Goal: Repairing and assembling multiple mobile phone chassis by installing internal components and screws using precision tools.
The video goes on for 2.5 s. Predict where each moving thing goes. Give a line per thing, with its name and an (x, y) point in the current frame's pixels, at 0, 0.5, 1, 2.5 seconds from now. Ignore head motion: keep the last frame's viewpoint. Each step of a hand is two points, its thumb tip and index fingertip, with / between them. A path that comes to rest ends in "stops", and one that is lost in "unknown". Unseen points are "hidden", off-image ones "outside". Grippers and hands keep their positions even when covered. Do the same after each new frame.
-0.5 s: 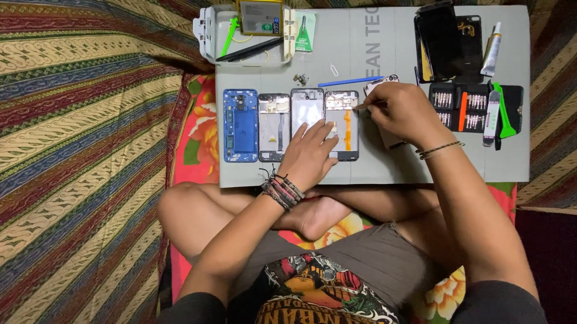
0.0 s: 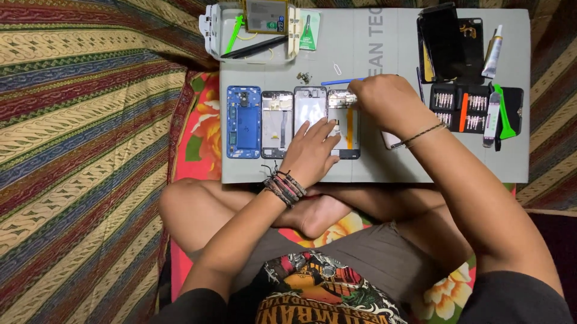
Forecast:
right hand: (363, 102)/(360, 94) (380, 105)/(377, 100) stops

